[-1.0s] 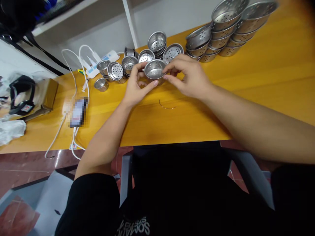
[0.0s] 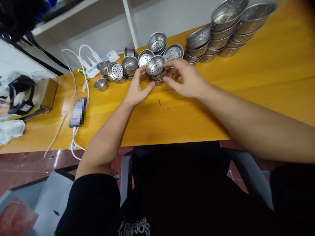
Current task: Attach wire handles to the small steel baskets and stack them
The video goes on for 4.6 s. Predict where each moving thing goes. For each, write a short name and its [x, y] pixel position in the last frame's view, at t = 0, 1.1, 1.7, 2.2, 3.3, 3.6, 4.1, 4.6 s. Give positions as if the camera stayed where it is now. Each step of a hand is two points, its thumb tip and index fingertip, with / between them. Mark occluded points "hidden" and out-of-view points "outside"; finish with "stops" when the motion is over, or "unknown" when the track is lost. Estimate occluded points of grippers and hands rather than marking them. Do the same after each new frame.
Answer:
small perforated steel basket: [102, 85] [99, 81] [102, 82] [97, 59] [147, 76] [147, 76] [149, 77] [156, 80]
thin wire handle: [166, 108] [167, 99] [170, 98] [164, 98] [168, 78] [172, 68] [170, 67] [163, 69]
left hand: [153, 85]/[149, 67] [105, 81]/[93, 75] [109, 86]/[96, 79] [115, 58]/[79, 46] [156, 94]/[145, 66] [156, 91]/[144, 65] [157, 88]/[145, 67] [166, 94]/[152, 68]
right hand: [157, 81]/[156, 64] [175, 105]/[173, 105] [178, 106]/[182, 103] [175, 102]/[169, 99] [163, 83]/[168, 83] [163, 72]/[169, 72] [163, 68]/[168, 70] [156, 74]/[158, 74]

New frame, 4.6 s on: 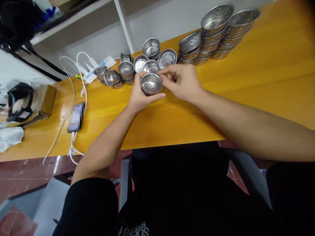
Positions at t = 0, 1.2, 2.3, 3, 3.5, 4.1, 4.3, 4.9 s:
small perforated steel basket: [151, 84] [152, 85] [152, 86] [149, 84] [149, 85] [129, 74] [119, 67] [124, 63]
thin wire handle: [157, 73] [156, 79] [156, 84] hidden hidden hidden hidden hidden
left hand: [162, 97]/[148, 73] [162, 95]/[151, 76] [159, 98]/[154, 79] [155, 96]/[149, 76] [155, 98]/[150, 75] [136, 82]/[126, 64] [130, 71]/[111, 59] [128, 71]/[118, 63]
right hand: [151, 78]/[154, 78] [149, 78]/[153, 79] [150, 92]/[160, 87] [154, 88]/[153, 81] [154, 96]/[148, 91] [154, 89]/[150, 77] [153, 90]/[149, 79] [153, 90]/[150, 85]

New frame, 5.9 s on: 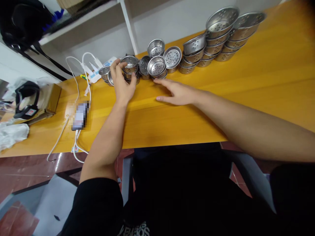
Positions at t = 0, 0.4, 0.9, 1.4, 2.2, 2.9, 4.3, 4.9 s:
small perforated steel basket: [157, 66] [159, 62] [162, 58] stops
stack of steel baskets: [159, 77] [161, 74] [162, 71] stops
small perforated steel basket: [104, 71] [104, 71] [104, 71] [104, 71] [105, 72] [91, 61] [155, 86] [157, 88]
left hand: [137, 73]/[126, 66] [137, 74]/[133, 73] [147, 85]/[146, 83] [142, 88]/[141, 87] [102, 74]/[103, 83] [139, 76]/[130, 69] [157, 98]/[158, 75] [157, 96]/[162, 77]
right hand: [155, 101]/[149, 82] [156, 98]/[153, 77] [157, 94]/[157, 71] [157, 95]/[157, 78] [159, 96]/[157, 82] [158, 96]/[157, 83] [154, 96]/[158, 91] [154, 95]/[162, 92]

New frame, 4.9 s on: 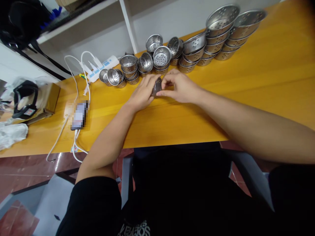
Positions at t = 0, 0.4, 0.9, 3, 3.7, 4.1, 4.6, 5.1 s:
small perforated steel basket: [157, 87] [156, 87] [153, 89] [149, 92] stops
small perforated steel basket: [104, 75] [104, 75] [104, 75] hidden [154, 82] [153, 82] [153, 82] [142, 81]
thin wire handle: hidden [159, 85] [170, 89] hidden [207, 82] stops
left hand: [157, 95]/[161, 76] [158, 97]/[159, 76] [157, 99]/[153, 82] unknown
right hand: [154, 95]/[162, 91] [153, 95]/[163, 90] [167, 94]/[172, 88] [172, 77]/[174, 77] [154, 99]/[147, 92] [151, 92]/[154, 86] [155, 95]/[163, 90] [175, 86]/[182, 82]

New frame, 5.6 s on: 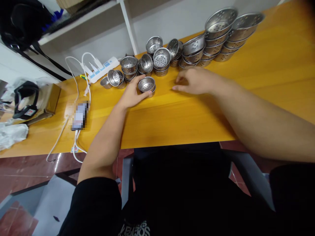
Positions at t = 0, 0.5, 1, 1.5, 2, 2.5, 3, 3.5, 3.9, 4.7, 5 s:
small perforated steel basket: [115, 77] [115, 77] [111, 75] [136, 74] [152, 83] [153, 83] [140, 72] [146, 79] [145, 79] [148, 81] [148, 81]
small perforated steel basket: hidden hidden [117, 78] [117, 78] [117, 78] [117, 78] [117, 78] [117, 78] [117, 78] [108, 71] [107, 70]
left hand: [152, 95]/[147, 77] [124, 69]/[112, 61] [122, 78]/[109, 65] [145, 87]/[130, 63] [158, 97]/[149, 68] [158, 97]/[156, 70] [146, 85]/[135, 61] [149, 90]/[143, 72] [150, 91]/[144, 70] unknown
right hand: [172, 88]/[174, 85] [171, 87]/[173, 85] [170, 89]/[171, 86] [161, 88]/[156, 76] [157, 96]/[150, 89] [155, 96]/[153, 87] [159, 91]/[162, 83] [168, 92]/[176, 87] [168, 93]/[171, 89] [167, 94]/[170, 89] [166, 91]/[169, 87]

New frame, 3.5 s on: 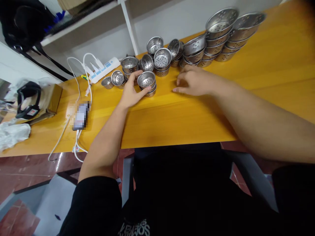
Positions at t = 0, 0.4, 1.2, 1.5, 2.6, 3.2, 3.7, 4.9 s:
small perforated steel basket: [118, 78] [118, 78] [109, 72] [107, 71] [152, 83] [140, 71] [143, 74] [144, 71]
right hand: [169, 92]/[177, 87] [169, 93]/[172, 89] [168, 94]/[171, 89] [166, 91]/[169, 87] [160, 94]/[160, 88] [164, 85]/[168, 80] [162, 95]/[161, 83] [162, 94]/[161, 85]

